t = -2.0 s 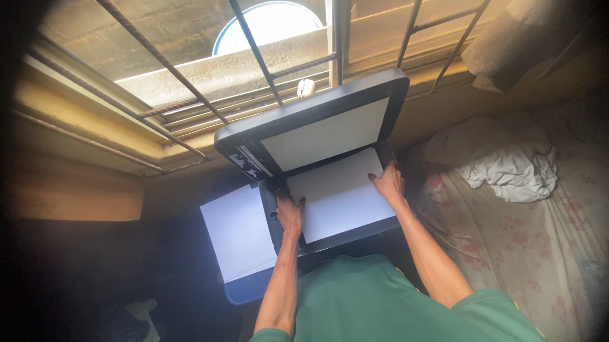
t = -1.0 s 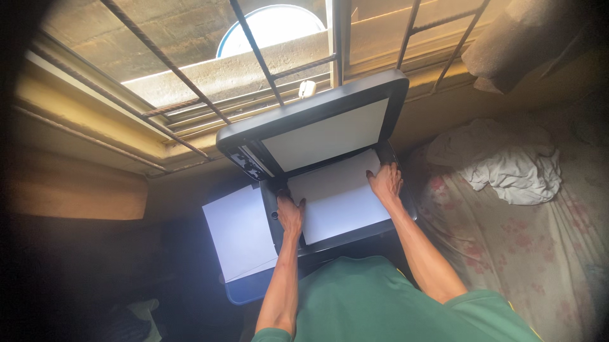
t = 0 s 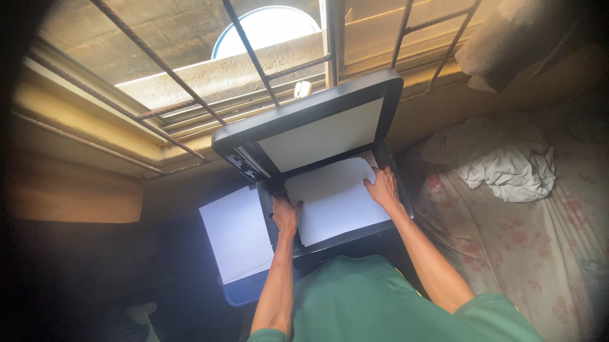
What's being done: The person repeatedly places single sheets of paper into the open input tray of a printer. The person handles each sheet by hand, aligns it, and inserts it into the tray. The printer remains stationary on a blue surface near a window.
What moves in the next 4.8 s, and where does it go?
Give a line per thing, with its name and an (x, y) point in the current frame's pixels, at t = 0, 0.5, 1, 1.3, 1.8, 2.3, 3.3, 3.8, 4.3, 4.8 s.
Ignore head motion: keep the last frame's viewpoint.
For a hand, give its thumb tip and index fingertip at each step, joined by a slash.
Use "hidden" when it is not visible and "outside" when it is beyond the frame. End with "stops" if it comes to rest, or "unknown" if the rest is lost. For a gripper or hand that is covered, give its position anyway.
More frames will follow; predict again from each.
stack of white paper: (337, 200) (337, 201) (340, 200) (341, 198) (345, 193) (343, 185) (339, 188) (339, 196) stops
left hand: (302, 203)/(285, 191) (302, 203)/(285, 191) (303, 203)/(285, 192) (303, 203)/(286, 191) (305, 196)/(301, 192) (307, 196)/(302, 189) (304, 206)/(297, 198) (311, 214)/(283, 209) (307, 215)/(292, 209) (305, 220)/(291, 205)
right hand: (365, 181)/(373, 168) (363, 179)/(371, 165) (365, 175)/(375, 160) (370, 178)/(391, 153) (386, 183)/(388, 182) (375, 180)/(377, 177) (378, 185)/(379, 177) (374, 192)/(386, 174) stops

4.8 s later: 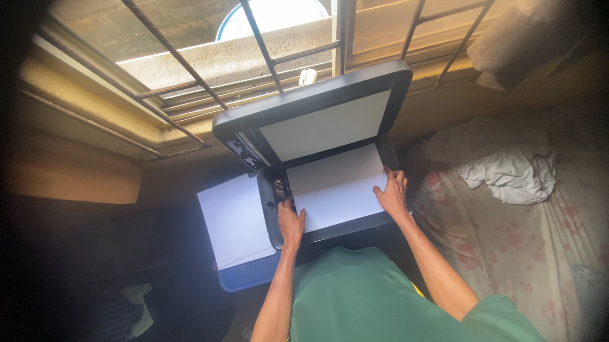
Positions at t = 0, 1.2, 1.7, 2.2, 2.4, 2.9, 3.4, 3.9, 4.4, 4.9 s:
white paper sheet: (235, 220) (235, 220) (235, 220) (235, 220) (235, 220) (235, 220) (232, 222) (231, 218) (223, 227) (214, 242)
left hand: (303, 210)/(290, 195) (307, 216)/(290, 192) (308, 214)/(286, 190) (257, 208)/(247, 203) (226, 228)/(219, 225) (220, 245)/(205, 243) (218, 244)/(202, 241) (205, 248)/(202, 248) (188, 249)/(186, 240) (180, 245)/(181, 237)
right hand: (376, 188)/(388, 167) (374, 190)/(385, 167) (373, 188)/(383, 166) (330, 185)/(325, 178) (277, 208)/(272, 203) (258, 260)/(251, 237) (261, 266)/(248, 242) (251, 260)/(242, 236) (241, 228)/(237, 208) (256, 205)/(255, 198)

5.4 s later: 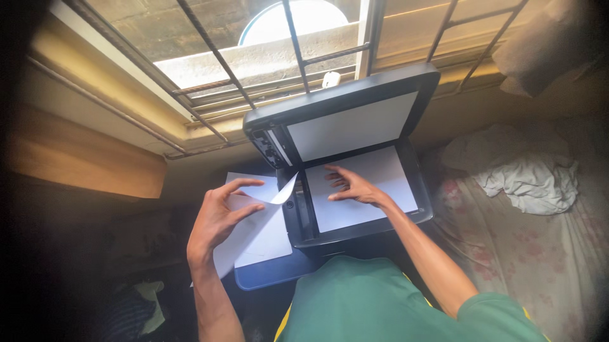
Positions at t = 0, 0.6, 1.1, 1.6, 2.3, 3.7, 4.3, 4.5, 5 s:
white paper sheet: (249, 219) (344, 195) (363, 190) (359, 190) stops
white paper sheet: (243, 185) (243, 185) (243, 185) (243, 185) (243, 185) (231, 209) (225, 208) (227, 206) (172, 223)
left hand: (264, 209)/(261, 184) (296, 169)/(287, 158) (311, 181)/(307, 175) (306, 180)/(304, 176) (309, 179)/(305, 175) (227, 240)/(205, 237) (219, 232)/(215, 238) (218, 233)/(213, 237) (165, 233)/(169, 237)
right hand: (330, 200)/(326, 165) (381, 173)/(380, 169) (395, 168)/(404, 161) (393, 169)/(409, 156) (394, 168)/(410, 153) (270, 257)/(258, 239) (268, 261)/(257, 241) (267, 261)/(257, 243) (251, 218)/(257, 187)

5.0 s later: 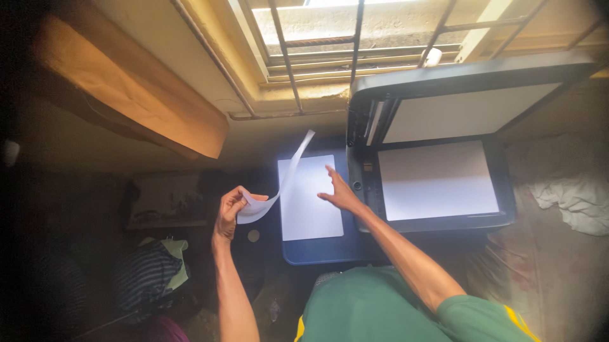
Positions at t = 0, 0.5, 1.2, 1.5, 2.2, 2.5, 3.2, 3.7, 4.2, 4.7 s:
white paper sheet: (281, 190) (323, 233) (431, 192) (434, 187) (430, 185) (428, 185) (427, 185) (426, 186) (426, 186) (434, 181)
left hand: (247, 198)/(250, 203) (280, 171)/(282, 170) (372, 170)/(369, 170) (381, 169)/(377, 163) (382, 172)/(378, 162) (381, 175)/(381, 162) (388, 185)/(380, 159) (389, 187)/(380, 162) (387, 186)/(378, 163) (309, 200)/(299, 190)
right hand: (318, 196)/(327, 165) (362, 185)/(344, 175) (525, 168)/(483, 169) (488, 173)/(488, 170) (479, 168)/(490, 161) (477, 170)/(497, 158) (476, 173)/(491, 166) (476, 173)/(491, 165) (476, 172)/(496, 163) (365, 195)/(363, 189)

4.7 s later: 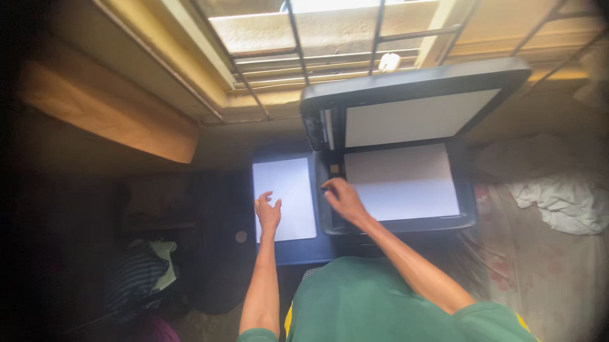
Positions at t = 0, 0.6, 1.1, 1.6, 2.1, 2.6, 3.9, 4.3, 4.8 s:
white paper sheet: (285, 199) (285, 199) (279, 196) (275, 195) (262, 190) (374, 186) (404, 184) stops
left hand: (281, 200)/(270, 190) (267, 226)/(250, 221) (260, 227)/(255, 225) (241, 219)/(240, 215) (215, 204)/(214, 198) (325, 187)/(322, 185) (358, 179)/(347, 174) (355, 177)/(348, 172) (291, 199)/(287, 199)
right hand: (328, 194)/(326, 188) (295, 235)/(294, 211) (291, 237)/(290, 213) (289, 221)/(291, 199) (307, 174)/(307, 171) (417, 161)/(417, 161) (450, 168)/(468, 158) (452, 167)/(470, 158) (359, 181)/(358, 179)

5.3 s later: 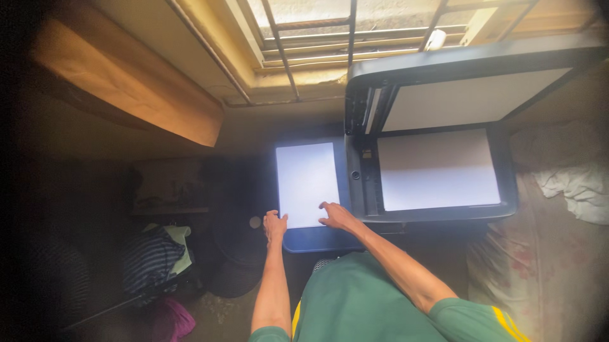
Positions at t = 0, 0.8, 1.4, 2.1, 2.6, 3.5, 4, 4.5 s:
white paper sheet: (308, 185) (307, 183) (273, 156) (322, 178) (441, 175) stops
left hand: (286, 214)/(274, 211) (283, 217)/(277, 217) (244, 189)/(243, 186) (271, 158)/(269, 149) (390, 171)/(382, 169) (396, 164)/(388, 163) (372, 163)/(366, 164) (290, 206)/(284, 206)
right hand: (320, 220)/(321, 205) (312, 234)/(312, 207) (312, 147)/(325, 110) (367, 174)/(365, 172) (485, 159)/(490, 156) (488, 159)/(506, 153) (468, 151)/(473, 148) (324, 217)/(324, 208)

